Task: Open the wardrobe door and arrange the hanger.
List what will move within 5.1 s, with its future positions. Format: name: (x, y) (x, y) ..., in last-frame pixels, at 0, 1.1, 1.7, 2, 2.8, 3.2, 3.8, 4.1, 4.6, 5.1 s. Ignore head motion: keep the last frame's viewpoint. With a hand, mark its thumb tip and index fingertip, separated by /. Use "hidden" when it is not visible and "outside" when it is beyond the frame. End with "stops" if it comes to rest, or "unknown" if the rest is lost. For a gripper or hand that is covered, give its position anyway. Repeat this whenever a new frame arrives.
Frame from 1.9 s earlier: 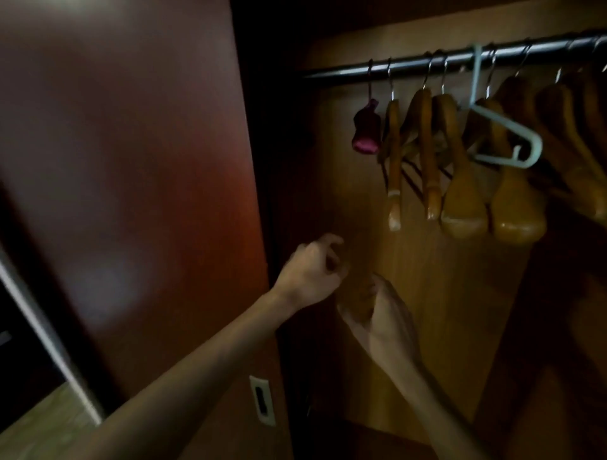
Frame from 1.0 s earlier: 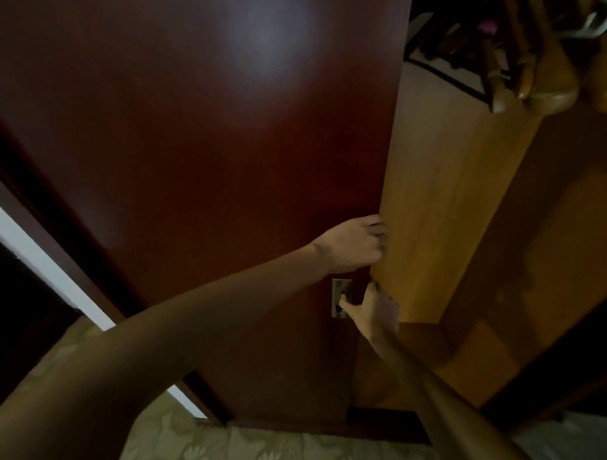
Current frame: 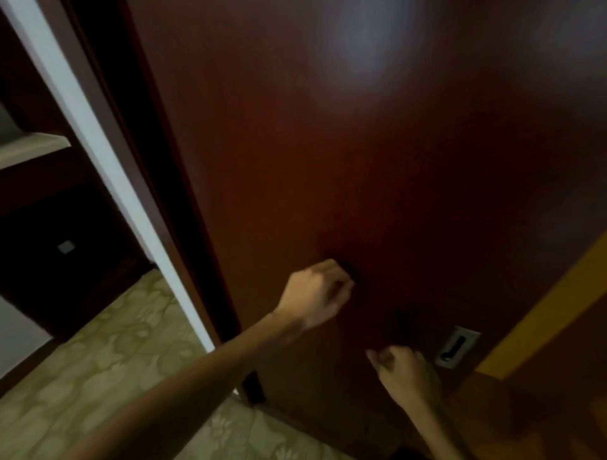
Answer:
dark red sliding door with horizontal seam: (370, 190) (295, 217) (300, 227) (320, 241) (448, 272) (515, 283) (598, 305) outside outside outside
left hand: (350, 282)/(350, 281) (216, 234)/(201, 234) (234, 241)/(215, 239) (256, 248)/(233, 244) (341, 272)/(313, 262) (380, 284)/(352, 273) (431, 300)/(401, 287) (450, 302)/(418, 293) (476, 311)/(441, 300) (466, 225)/(438, 233)
right hand: (370, 350)/(381, 365) (210, 253)/(220, 271) (223, 258)/(236, 275) (243, 265)/(254, 286) (317, 287)/(335, 310) (353, 299)/(369, 324) (396, 311)/(415, 335) (412, 316)/(434, 338) (434, 322)/(457, 345) (432, 259)/(437, 268)

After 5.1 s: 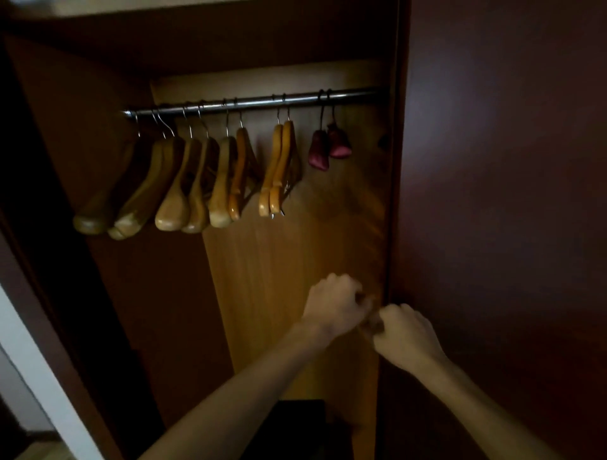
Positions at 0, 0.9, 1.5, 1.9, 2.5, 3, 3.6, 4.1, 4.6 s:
burgundy padded satin hanger: (319, 150) (319, 138) (323, 188) (325, 223) (243, 333) (244, 331) (301, 336) (328, 228) (324, 165)
burgundy padded satin hanger: (338, 141) (331, 139) (335, 200) (339, 243) (251, 337) (240, 351) (275, 347) (311, 221) (304, 147)
left hand: (375, 293)/(359, 305) (313, 124)/(308, 139) (333, 118)/(334, 130) (348, 218)/(351, 228) (238, 347)/(247, 338) (205, 343)/(219, 319) (277, 318)/(288, 327) (305, 178)/(306, 183) (302, 127)/(304, 134)
right hand: (361, 328)/(368, 334) (305, 153)/(337, 138) (315, 138)/(325, 133) (313, 248)/(332, 232) (251, 359)/(288, 300) (253, 382)/(268, 359) (258, 335)/(282, 327) (297, 193)/(300, 204) (298, 130)/(302, 139)

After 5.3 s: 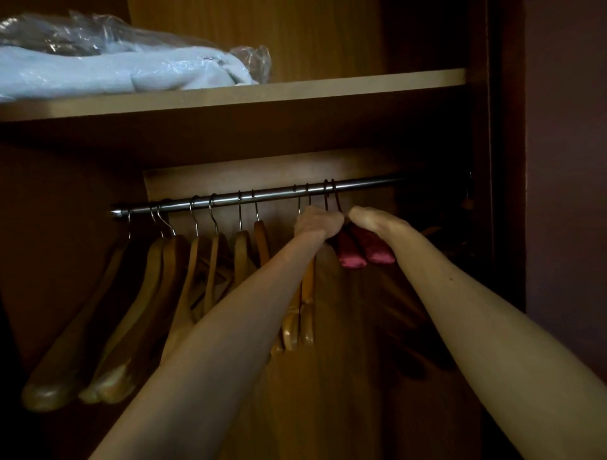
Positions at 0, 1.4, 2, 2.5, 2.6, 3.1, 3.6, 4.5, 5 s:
wooden hanger with metal clips: (292, 313) (290, 301) outside outside outside outside (363, 451) (318, 262) (323, 276)
wooden hanger with metal clips: (307, 299) (302, 296) (311, 459) outside outside outside outside (295, 260) (297, 280)
left hand: (339, 217)/(337, 225) (319, 270)/(304, 259) (322, 453)/(313, 447) outside outside outside/(322, 458) (312, 302)/(320, 302) (286, 204)/(290, 220) (295, 225)/(294, 239)
right hand: (350, 218)/(345, 229) (299, 309)/(311, 293) outside/(357, 417) outside outside outside (304, 335)/(305, 313) (289, 225)/(285, 235) (301, 239)/(301, 240)

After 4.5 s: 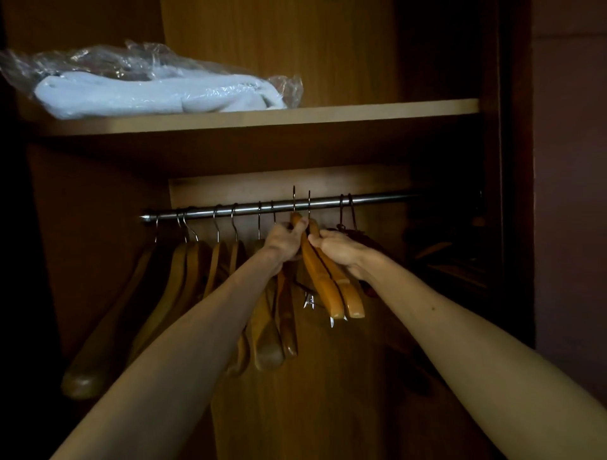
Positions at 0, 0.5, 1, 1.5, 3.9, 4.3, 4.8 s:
wooden hanger with metal clips: (337, 270) (340, 284) (320, 292) stops
wooden hanger with metal clips: (315, 267) (316, 287) (308, 283) stops
slim reddish-brown wooden hanger: (285, 304) (285, 304) (285, 304) (264, 268) outside outside outside
wide worn pale wooden hanger: (264, 318) (264, 318) (264, 318) (242, 309) (274, 459) (272, 458) outside
left hand: (304, 215)/(307, 231) (312, 235)/(310, 249) (268, 240)/(253, 251) (291, 266)/(257, 267) outside outside outside
right hand: (307, 235)/(303, 244) (318, 249)/(317, 249) (272, 278)/(286, 274) (231, 330)/(278, 282) outside/(319, 419) unknown

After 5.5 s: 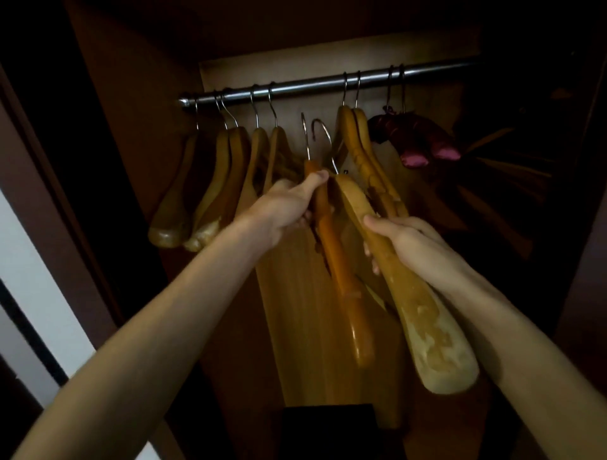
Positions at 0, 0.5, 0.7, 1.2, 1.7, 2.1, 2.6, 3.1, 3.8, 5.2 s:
plain dark red sliding door: hidden hidden hidden hidden hidden hidden hidden (556, 305) (540, 307) (452, 288)
slim reddish-brown wooden hanger: (332, 251) (298, 170) (302, 149) (310, 180) (313, 178) (307, 168) (300, 168) (320, 177) (320, 177) hidden
wide worn pale wooden hanger: (394, 270) (349, 179) (347, 169) (338, 183) (343, 192) (335, 184) (333, 183) (334, 188) (334, 188) hidden
left hand: (330, 170)/(320, 190) (302, 102)/(303, 127) (302, 90)/(307, 118) (308, 120)/(306, 145) (312, 146)/(296, 157) (318, 172)/(302, 156) (314, 176)/(302, 161) (457, 331)/(453, 320) (522, 322)/(527, 343) (374, 332)/(358, 347)
right hand: (365, 218)/(361, 247) (334, 130)/(332, 156) (326, 121)/(335, 138) (327, 138)/(333, 155) (334, 163)/(342, 164) (336, 214)/(345, 201) (335, 214)/(349, 201) (461, 351)/(447, 347) (505, 407)/(496, 402) (386, 427)/(404, 437)

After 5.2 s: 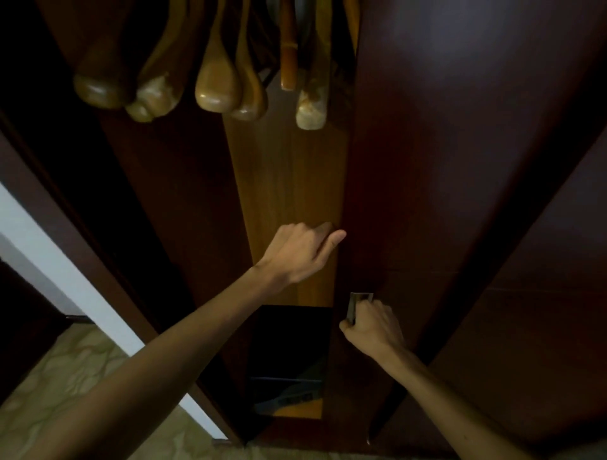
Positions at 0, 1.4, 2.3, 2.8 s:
plain dark red sliding door: (432, 190) (301, 183) (279, 205) (293, 216)
left hand: (340, 230)/(323, 246) (184, 227)/(177, 242) (143, 244)/(149, 249) (162, 247)/(160, 263)
right hand: (340, 317)/(354, 325) (212, 318)/(232, 311) (181, 317)/(194, 310) (196, 320)/(208, 315)

